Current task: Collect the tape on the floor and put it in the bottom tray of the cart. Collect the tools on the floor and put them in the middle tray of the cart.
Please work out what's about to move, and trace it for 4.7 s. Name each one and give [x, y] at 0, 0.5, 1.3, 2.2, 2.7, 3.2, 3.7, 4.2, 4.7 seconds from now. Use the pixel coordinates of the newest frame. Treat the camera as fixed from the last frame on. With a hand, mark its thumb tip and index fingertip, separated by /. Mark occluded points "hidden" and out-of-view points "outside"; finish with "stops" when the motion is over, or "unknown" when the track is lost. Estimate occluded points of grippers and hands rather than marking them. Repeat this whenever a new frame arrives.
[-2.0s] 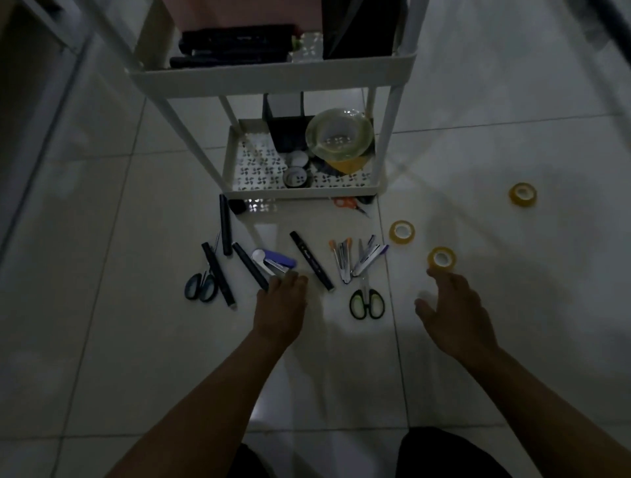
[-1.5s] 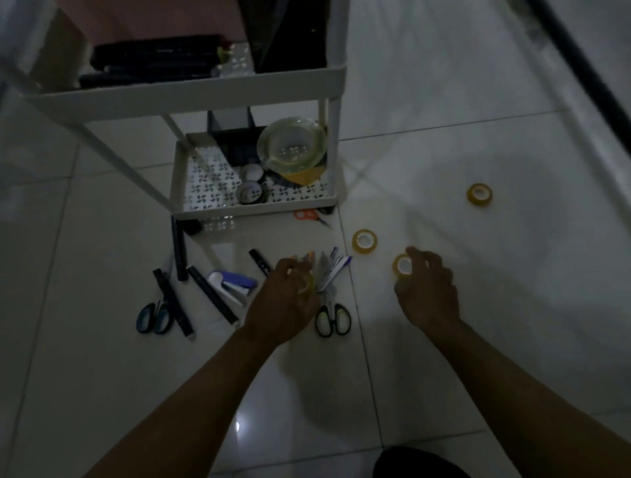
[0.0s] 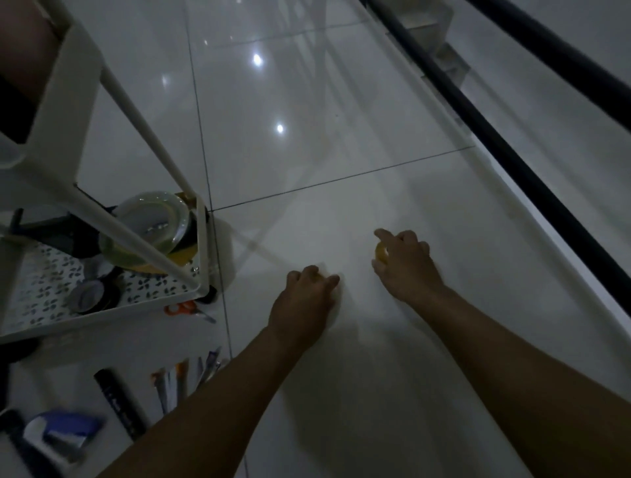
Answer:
small yellow tape roll: hidden [238, 329] [94, 289] [133, 284] [140, 285] stops
small yellow tape roll: [383, 252] [301, 302] [142, 281] [177, 277] stops
orange and silver stapler: [171, 386] [171, 386] [171, 386] [171, 386] [171, 386] [171, 386] [171, 386] [170, 396] [132, 371]
blue and silver stapler: [209, 368] [209, 368] [209, 368] [209, 368] [209, 368] [209, 368] [209, 368] [223, 378] [194, 353]
left hand: [325, 294]/[334, 281] [244, 336]/[243, 301] [111, 290]/[81, 258] [152, 293]/[134, 288] [118, 286]/[124, 288] [143, 286]/[131, 281] [108, 365]/[112, 346] [170, 387]/[169, 357] [135, 382]/[116, 331]
right hand: [377, 257]/[379, 233] [295, 316]/[293, 283] [133, 285]/[147, 255] [169, 333]/[163, 289] [154, 319]/[158, 285] [184, 306]/[184, 283] [198, 356]/[209, 336] [201, 383]/[217, 362] [172, 381]/[182, 349]

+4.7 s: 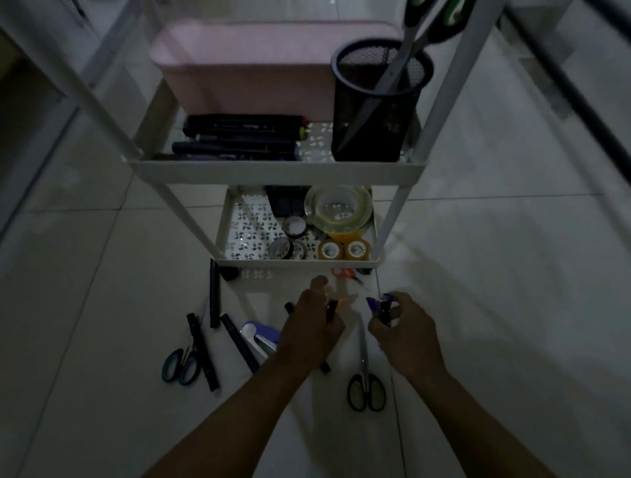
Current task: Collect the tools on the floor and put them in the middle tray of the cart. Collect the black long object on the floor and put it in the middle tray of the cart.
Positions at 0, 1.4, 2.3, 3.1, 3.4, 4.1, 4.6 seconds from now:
purple and white stapler: [260, 337] [260, 337] [260, 337] [260, 337] [262, 342] [288, 331] [294, 332]
black marker: [203, 352] [203, 352] [203, 352] [203, 352] [203, 352] [199, 351] [203, 302]

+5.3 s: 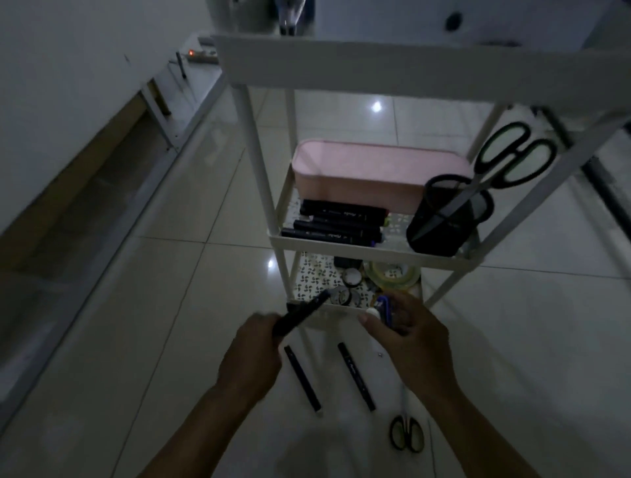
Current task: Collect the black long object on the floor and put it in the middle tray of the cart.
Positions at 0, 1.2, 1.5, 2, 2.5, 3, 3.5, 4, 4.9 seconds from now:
purple and white stapler: [381, 313] outside outside [314, 5] [322, 36] [309, 37] [331, 43] stops
black marker: [303, 379] [303, 379] [303, 379] [303, 379] [303, 379] [303, 379] [303, 379] [303, 377] [312, 231]
black marker: [357, 376] [357, 376] [357, 376] [357, 376] [357, 376] [357, 376] [357, 376] [355, 372] [343, 201]
left hand: [274, 330]/[283, 342] [390, 151]/[371, 155] [290, 33]/[261, 8] outside outside outside [316, 314]/[306, 314] [317, 381]/[298, 384] [275, 266]/[287, 231]
right hand: [364, 316]/[379, 289] outside outside [279, 6]/[284, 5] [338, 33]/[312, 36] [330, 1]/[308, 9] [378, 291]/[371, 278] [357, 390]/[362, 390] [387, 221]/[375, 219]

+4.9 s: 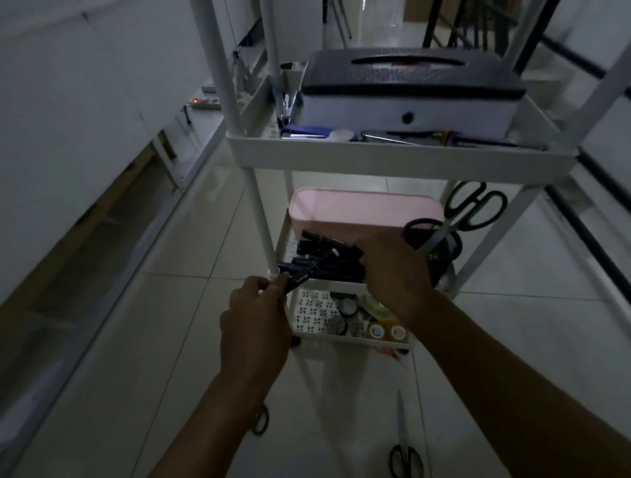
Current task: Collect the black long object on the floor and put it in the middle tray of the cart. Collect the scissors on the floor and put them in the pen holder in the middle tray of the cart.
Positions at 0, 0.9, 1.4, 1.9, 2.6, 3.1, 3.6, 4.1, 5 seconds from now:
black marker: [308, 271] [338, 253] [337, 255] hidden hidden hidden hidden hidden hidden
black marker: [333, 244] [348, 243] [346, 249] hidden hidden hidden hidden hidden hidden
black and blue scissors: [259, 419] [259, 419] [259, 419] [259, 419] [261, 407] [274, 407] [349, 407] [374, 402] [450, 398]
black and green scissors: [403, 449] [403, 449] [403, 449] [403, 449] [402, 447] [395, 432] [377, 393] [388, 415] [451, 391]
left hand: [275, 304]/[286, 273] [329, 246]/[341, 234] [337, 254]/[342, 245] [331, 252]/[334, 246] [285, 431]/[281, 403] [291, 437]/[288, 416] [350, 386]/[349, 389] [369, 378]/[368, 390] [377, 373]/[383, 357]
right hand: [372, 261]/[362, 258] [363, 265]/[358, 239] [354, 264]/[353, 256] [363, 269]/[360, 251] [393, 465]/[404, 445] [383, 453]/[392, 436] [378, 382]/[375, 382] [382, 417]/[374, 391] [458, 395]/[457, 394]

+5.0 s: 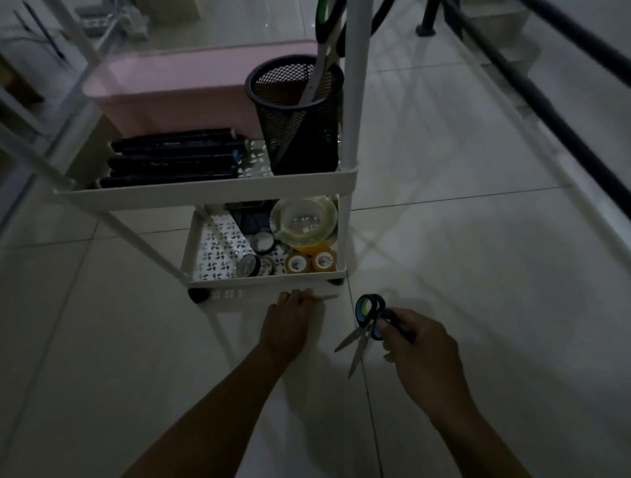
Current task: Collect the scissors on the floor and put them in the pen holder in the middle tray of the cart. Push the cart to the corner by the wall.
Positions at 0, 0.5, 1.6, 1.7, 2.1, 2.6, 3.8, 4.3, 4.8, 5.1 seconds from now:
black and blue scissors: [370, 325] [348, 328] hidden outside outside [264, 32] stops
black and green scissors: [368, 315] [343, 320] hidden hidden outside outside [322, 27] stops
small orange scissors: [314, 298] [293, 334] [25, 123] [19, 105] [100, 101] [157, 4] [278, 97] stops
left hand: [303, 313]/[312, 294] [297, 338]/[293, 334] [36, 136]/[27, 108] [27, 115]/[22, 91] [102, 97]/[96, 76] outside [215, 57]/[231, 47] outside unknown
right hand: [382, 320]/[376, 318] [365, 321]/[358, 318] unknown

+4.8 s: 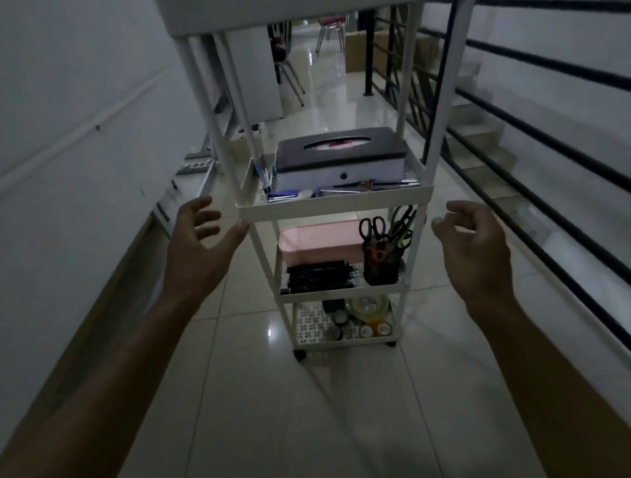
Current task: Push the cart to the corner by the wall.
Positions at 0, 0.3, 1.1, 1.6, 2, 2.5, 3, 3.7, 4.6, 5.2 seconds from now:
white tiered rolling cart: [335, 204] [335, 204] [335, 204] [337, 195] [321, 198] [205, 240] outside outside outside outside
left hand: [244, 220]/[209, 193] [275, 198]/[225, 174] outside outside outside/[146, 15] outside unknown
right hand: [438, 216]/[449, 203] [466, 178]/[479, 160] outside outside outside outside outside unknown

